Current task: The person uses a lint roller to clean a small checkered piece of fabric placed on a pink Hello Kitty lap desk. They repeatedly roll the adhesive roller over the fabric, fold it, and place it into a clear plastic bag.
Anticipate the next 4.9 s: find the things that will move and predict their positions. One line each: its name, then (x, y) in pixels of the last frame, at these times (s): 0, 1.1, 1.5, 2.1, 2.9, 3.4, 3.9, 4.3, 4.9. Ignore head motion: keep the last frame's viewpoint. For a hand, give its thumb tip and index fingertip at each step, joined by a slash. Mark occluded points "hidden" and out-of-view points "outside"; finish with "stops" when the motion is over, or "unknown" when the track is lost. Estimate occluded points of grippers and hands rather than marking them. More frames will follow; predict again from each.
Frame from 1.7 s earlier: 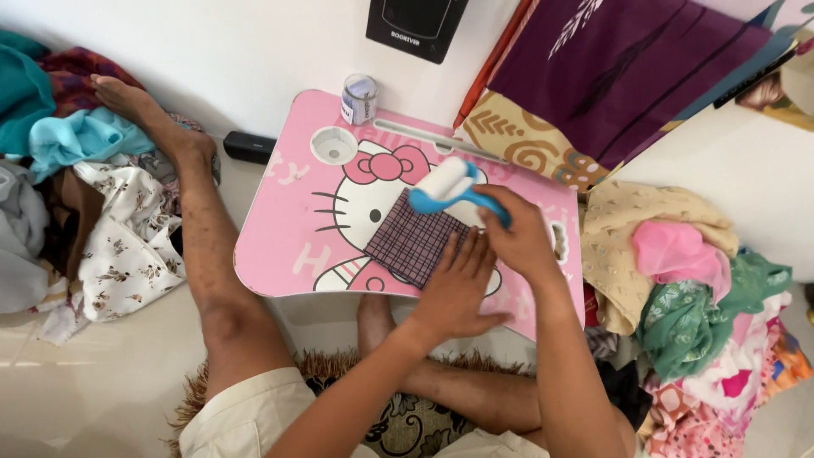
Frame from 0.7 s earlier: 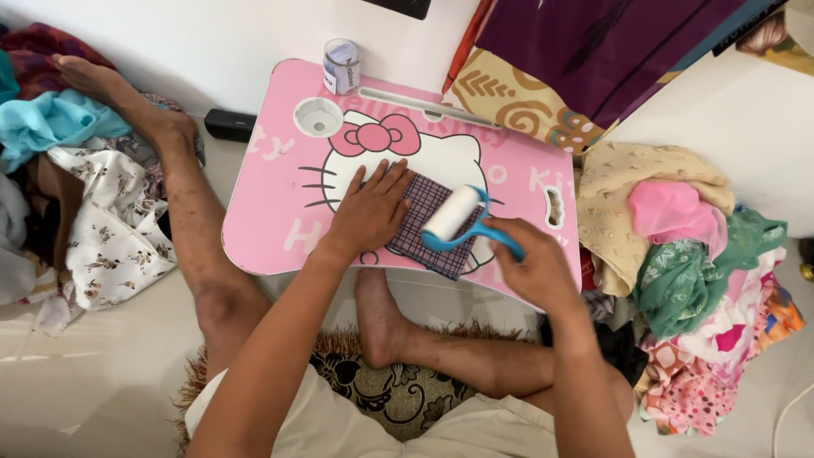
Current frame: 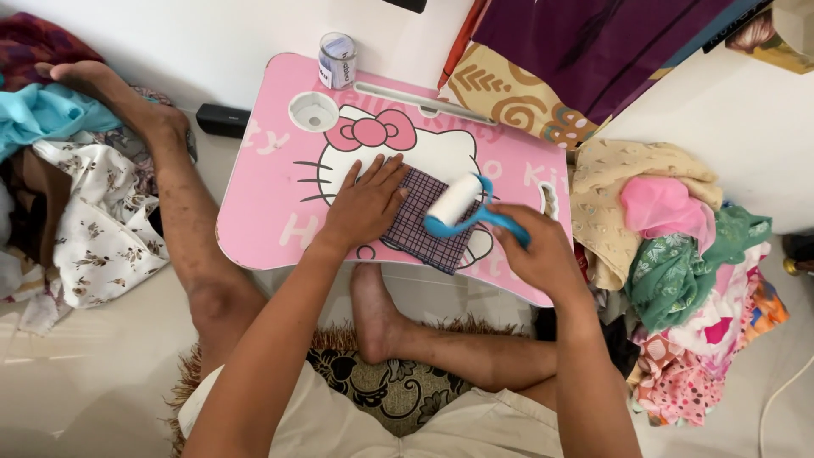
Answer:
blue lint roller: (468, 211) (467, 253) (445, 188) (477, 217) (555, 227) (496, 198) (475, 165) (514, 231) (456, 190)
checkered fabric: (422, 219) (420, 213) (425, 221) (423, 216) (455, 204) (449, 207) (449, 212) (433, 209) (398, 210)
left hand: (405, 190)/(407, 168) (401, 190)/(404, 167) (402, 193)/(406, 168) (403, 192)/(407, 168) (440, 225)/(422, 178) (459, 238)/(432, 193) (455, 236)/(428, 192) (426, 237)/(419, 189) (490, 249)/(463, 199)
right hand: (496, 230)/(483, 210) (496, 266)/(477, 253) (474, 204)/(461, 187) (508, 241)/(496, 220) (568, 257)/(573, 230) (506, 223)/(506, 205) (499, 187)/(489, 164) (541, 246)/(526, 227) (488, 204)/(473, 189)

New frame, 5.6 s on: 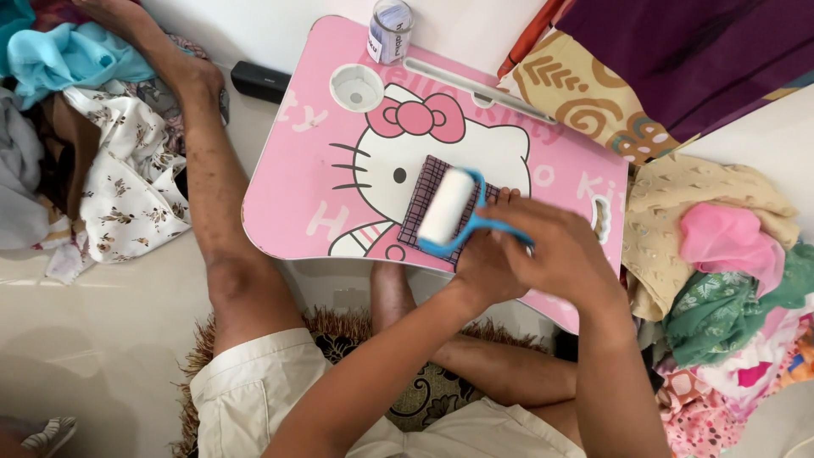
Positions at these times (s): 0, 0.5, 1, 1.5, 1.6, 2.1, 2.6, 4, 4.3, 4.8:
blue lint roller: (463, 215) (475, 198) (509, 184) (565, 223) (533, 222) (568, 253) outside outside stops
checkered fabric: (440, 216) (452, 226) (482, 229) (482, 223) (482, 222) (496, 212) (492, 225) (524, 219) (533, 202) (533, 202)
left hand: (544, 272)/(527, 223) (561, 272)/(539, 216) (439, 195)/(438, 160) (444, 193)/(439, 160) (444, 193)/(439, 159) (447, 184)/(441, 151) (432, 197)/(426, 153) (464, 169)/(447, 145) (394, 28)/(389, 29) (400, 21)/outside
right hand: (495, 233)/(474, 217) (505, 215)/(489, 196) (541, 204)/(527, 183) (585, 238)/(568, 220) (556, 236)/(538, 217) (581, 268)/(561, 251) outside (548, 241)/(571, 215) (552, 244)/(571, 218) (573, 245)/(583, 220)

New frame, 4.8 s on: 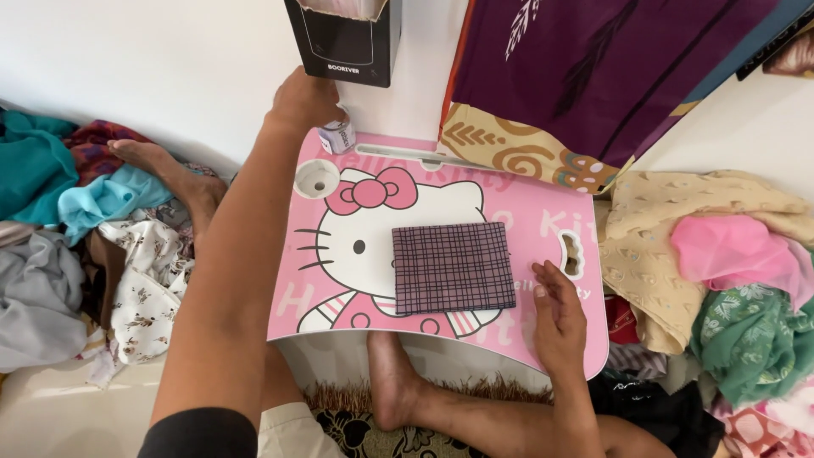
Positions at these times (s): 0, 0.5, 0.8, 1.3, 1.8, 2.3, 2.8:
white hijabku label: hidden hidden hidden hidden (354, 113) (398, 166) (449, 224)
left hand: (344, 122)/(333, 101) (334, 115)/(335, 108) (336, 117)/(336, 107) (343, 113)/(347, 108) (341, 102)/(346, 98) (381, 173)/(378, 158) (433, 225)/(435, 214)
right hand: (541, 292)/(546, 264) (543, 287)/(550, 261) (546, 286)/(552, 260) (543, 283)/(551, 257) (542, 283)/(548, 256) (534, 263)/(545, 240) (469, 223)/(474, 191)

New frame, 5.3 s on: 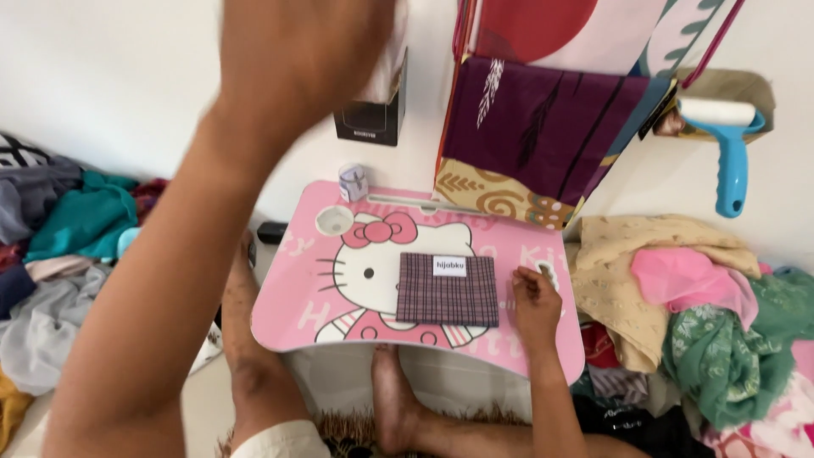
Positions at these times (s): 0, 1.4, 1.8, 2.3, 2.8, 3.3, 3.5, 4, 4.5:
checkered fabric: (446, 290) (446, 288) (451, 316) (449, 318) (447, 321) (447, 319) (448, 319) (450, 316) (451, 294)
white hijabku label: (449, 266) (455, 267) (458, 293) (456, 296) (449, 303) (451, 300) (451, 301) (452, 299) hidden
right hand: (517, 282)/(518, 272) (446, 328)/(451, 289) (453, 364)/(455, 310) (456, 365)/(453, 304) (458, 360)/(444, 305) (459, 357)/(448, 310) (463, 357)/(449, 310) (483, 348)/(474, 311) (481, 295)/(481, 282)

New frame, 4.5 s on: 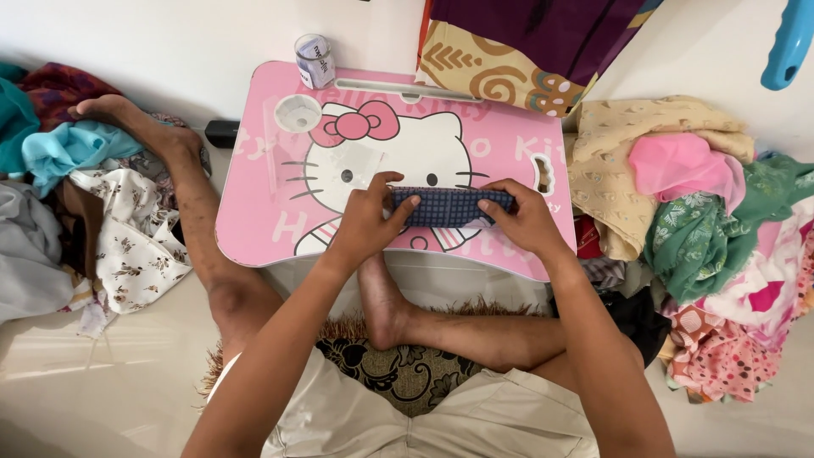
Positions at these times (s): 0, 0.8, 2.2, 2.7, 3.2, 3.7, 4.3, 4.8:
checkered fabric: (448, 206) (437, 209) (455, 275) (461, 256) (461, 247) (423, 223) stops
clear plastic bag: (324, 160) (324, 160) (324, 160) (324, 160) (355, 210) (364, 217) (367, 216) (376, 245)
left hand: (413, 203)/(401, 182) (416, 199)/(400, 172) (454, 308)/(436, 279) (448, 279)/(431, 255) (395, 260)/(383, 234) (392, 256)/(389, 233) (315, 226)/(293, 216) (385, 254)/(386, 259)
right hand: (479, 204)/(479, 190) (477, 208)/(446, 181) (450, 272)/(464, 220) (458, 250)/(476, 206) (466, 239)/(478, 198) (428, 211)/(448, 170) (426, 214)/(445, 172) (424, 214)/(438, 172)

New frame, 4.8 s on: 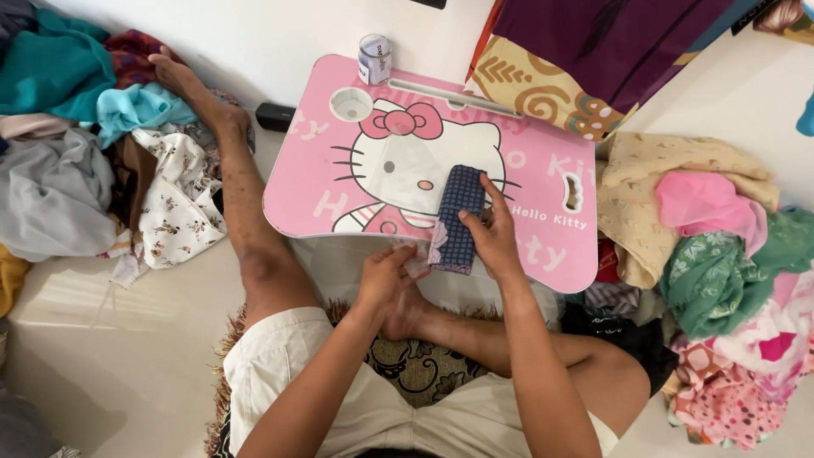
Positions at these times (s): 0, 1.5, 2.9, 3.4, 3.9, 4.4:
checkered fabric: (458, 219) (467, 299) (461, 274) (458, 276) (450, 252) (455, 251)
clear plastic bag: (410, 232) (447, 233) (450, 255) (446, 253) (446, 242) (458, 260)
left hand: (416, 242)/(414, 249) (459, 241)/(454, 241) (442, 247)/(409, 234) (438, 242)/(440, 230) (445, 239)/(442, 232) (436, 238)/(433, 241)
right hand: (460, 208)/(479, 170) (469, 294)/(485, 242) (485, 307)/(514, 260) (482, 314)/(514, 260) (479, 305)/(535, 260) (484, 307)/(548, 260)

